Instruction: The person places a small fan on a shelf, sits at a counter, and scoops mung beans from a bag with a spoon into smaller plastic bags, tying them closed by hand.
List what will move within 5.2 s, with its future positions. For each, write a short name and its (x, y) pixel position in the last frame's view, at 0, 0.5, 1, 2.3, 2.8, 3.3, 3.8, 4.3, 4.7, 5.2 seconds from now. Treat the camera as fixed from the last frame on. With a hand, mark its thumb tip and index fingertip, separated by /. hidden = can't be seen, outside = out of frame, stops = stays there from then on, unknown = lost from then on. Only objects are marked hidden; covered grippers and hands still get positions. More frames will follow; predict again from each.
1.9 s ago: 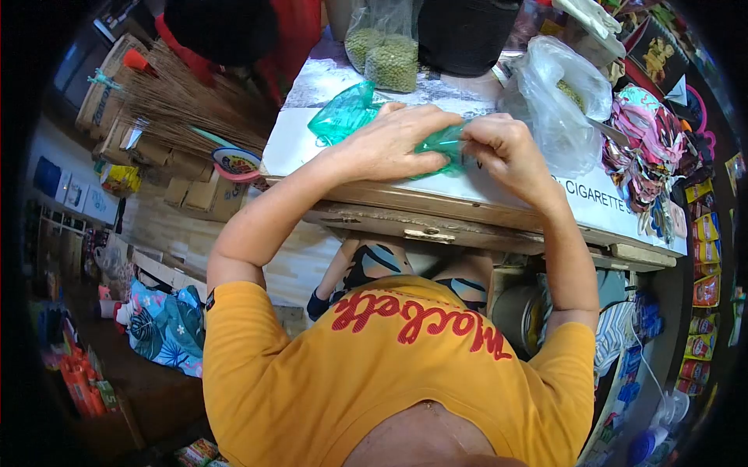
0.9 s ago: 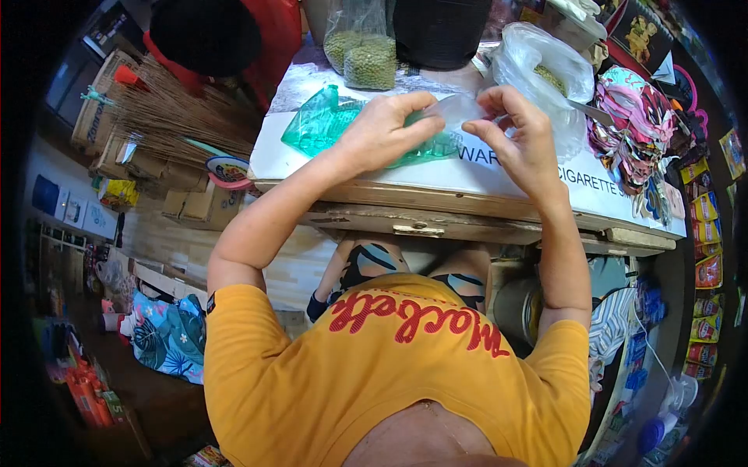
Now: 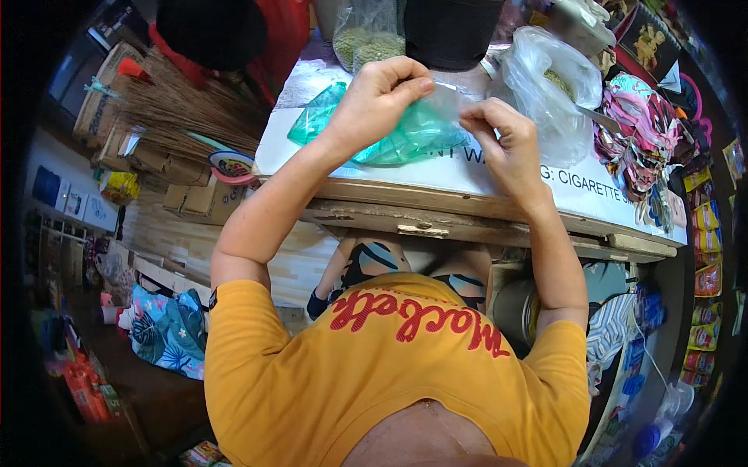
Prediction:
green plastic bag: (380, 134) (380, 134) (380, 134) (376, 135) (368, 126) (398, 123) stops
small clear plastic bag: (442, 105) (451, 106) (462, 97) (433, 99) (447, 43) (490, 68) (393, 40) (441, 46) (494, 97) (487, 58)
left hand: (430, 87)/(428, 90) (436, 92)/(431, 95) (459, 90)/(445, 89) (449, 75)/(448, 79) unknown
right hand: (468, 123)/(468, 113) (473, 100)/(475, 94) (475, 99)/(474, 89) (437, 144)/(423, 138) (443, 152)/(428, 144) (491, 82)/(510, 37) (493, 72)/(485, 75) (514, 62)/(515, 77) (523, 64)/(532, 91) (524, 64)/(530, 60)

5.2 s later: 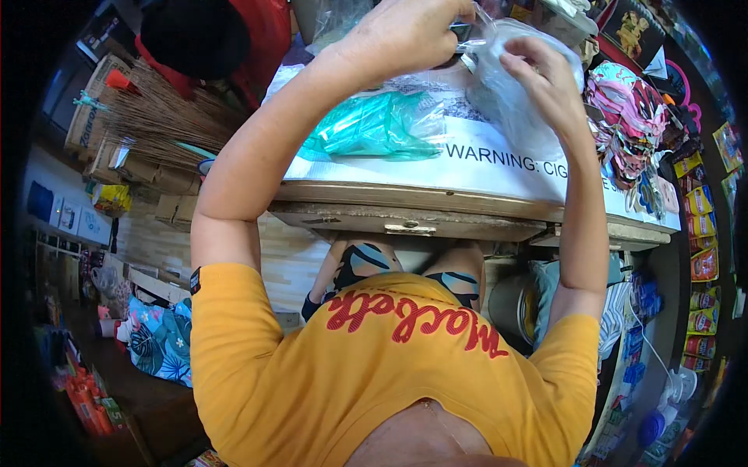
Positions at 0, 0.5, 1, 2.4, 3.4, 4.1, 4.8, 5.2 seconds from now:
small clear plastic bag: (462, 53) (453, 57) (458, 94) (449, 71) (459, 64) (446, 77) stops
metal spoon: (577, 104) (577, 104) (567, 67) (578, 73) (527, 30) (556, 76) (573, 78) (577, 61)
left hand: (447, 28)/(470, 20) (459, 28)/(480, 13) (481, 80)/(496, 80) (496, 45)/(508, 39) (508, 46)/(500, 45) (503, 45)/(501, 50) (506, 49)/(509, 49) (507, 50)/(508, 52)
right hand: (501, 57)/(508, 53) (585, 89)/(595, 69) (600, 65)/(601, 52) (615, 84)/(618, 81) (567, 30)/(561, 23) (589, 77)/(590, 76) (613, 85)/(617, 87) (627, 74)/(630, 70)

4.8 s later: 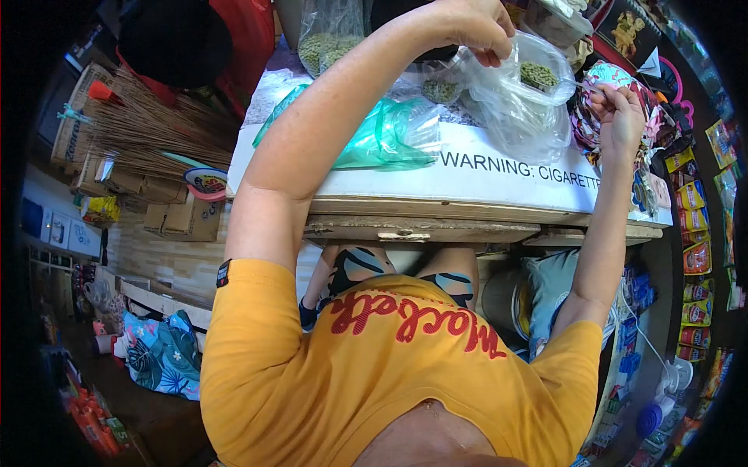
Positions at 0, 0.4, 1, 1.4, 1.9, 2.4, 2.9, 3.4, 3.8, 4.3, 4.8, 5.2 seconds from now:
metal spoon: (573, 84) (578, 66) (551, 44) (560, 78) (569, 91) (573, 82) (573, 58) (570, 48) (559, 87) (574, 94) (577, 78) (551, 55)
right hand: (609, 88)/(614, 90) (624, 77)/(627, 73) (598, 45)/(596, 42) (596, 79)/(598, 79) (598, 90)/(603, 94) (613, 89)/(618, 90) (616, 63)/(620, 64) (627, 58)/(628, 56) (591, 82)/(595, 86) (608, 95)/(614, 97) (623, 87)/(628, 89) (590, 51)/(592, 51)

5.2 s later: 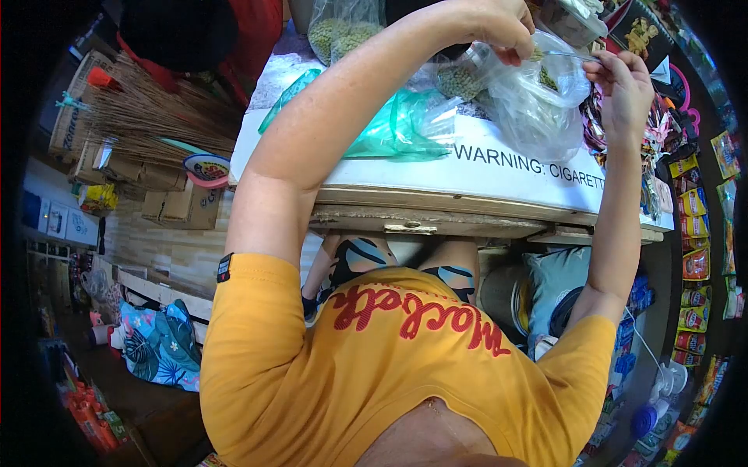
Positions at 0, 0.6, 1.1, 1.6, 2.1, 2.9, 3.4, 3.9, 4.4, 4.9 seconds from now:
metal spoon: (568, 55) (598, 56) (574, 103) (587, 101) (593, 83) (547, 53) (592, 81) (574, 108) (585, 102) (592, 94)
left hand: (523, 54)/(528, 56) (518, 47)/(525, 49) (521, 48)/(530, 51) (521, 50)/(533, 50) (521, 48)/(531, 37) (524, 52)/(527, 53) stops
right hand: (607, 54)/(609, 54) (652, 78)/(650, 75) (602, 100)/(608, 104) (619, 107)/(625, 111) (636, 102)/(641, 107) (571, 43)/(573, 40) (632, 90)/(632, 89) (599, 107)/(607, 113) (614, 111)/(619, 116) (633, 111)/(636, 113)

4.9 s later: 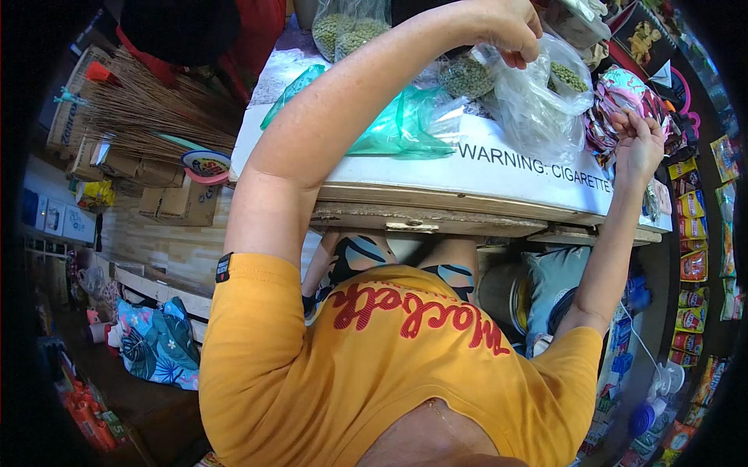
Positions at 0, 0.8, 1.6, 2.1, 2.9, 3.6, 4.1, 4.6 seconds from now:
small clear plastic bag: (467, 75) (468, 73) hidden hidden (423, 52) (419, 49) (405, 36) (388, 39)
metal spoon: (594, 96) (581, 67) hidden hidden (591, 80) stops
small bag of mung beans: (358, 33) (358, 33) (358, 33) (358, 33) (358, 33) (357, 44) (350, 40) (346, 45)
right hand: (635, 113)/(638, 116) (627, 77)/(630, 79) unknown

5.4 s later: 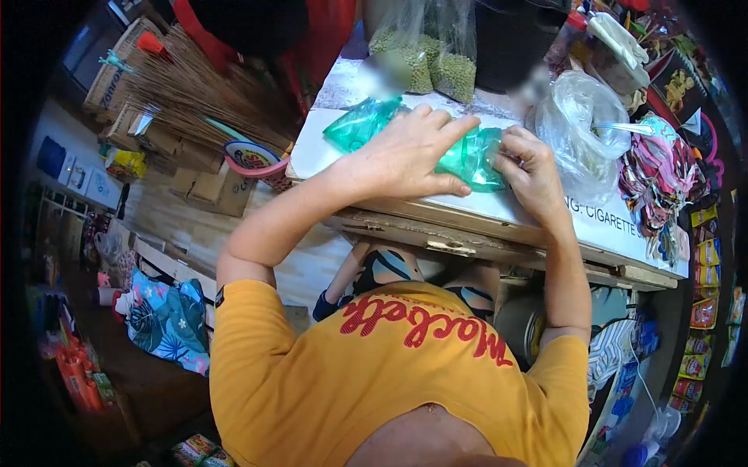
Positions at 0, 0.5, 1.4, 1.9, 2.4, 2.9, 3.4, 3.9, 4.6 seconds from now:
green plastic bag: (415, 140) (402, 135) (416, 141) (449, 164) (457, 163) (467, 162) (457, 162) (450, 161) (450, 161)
small clear plastic bag: hidden (538, 148) (543, 158) (549, 139) (526, 131) (504, 124) (485, 119) (528, 114) (530, 80)
left hand: (462, 192)/(472, 122) (471, 156)/(478, 140) (526, 141)/(520, 137) (553, 118)/(549, 117) unknown
right hand: (492, 158)/(496, 155) (566, 144)/(566, 144) (569, 157)/(569, 151) (492, 182)/(498, 172) unknown

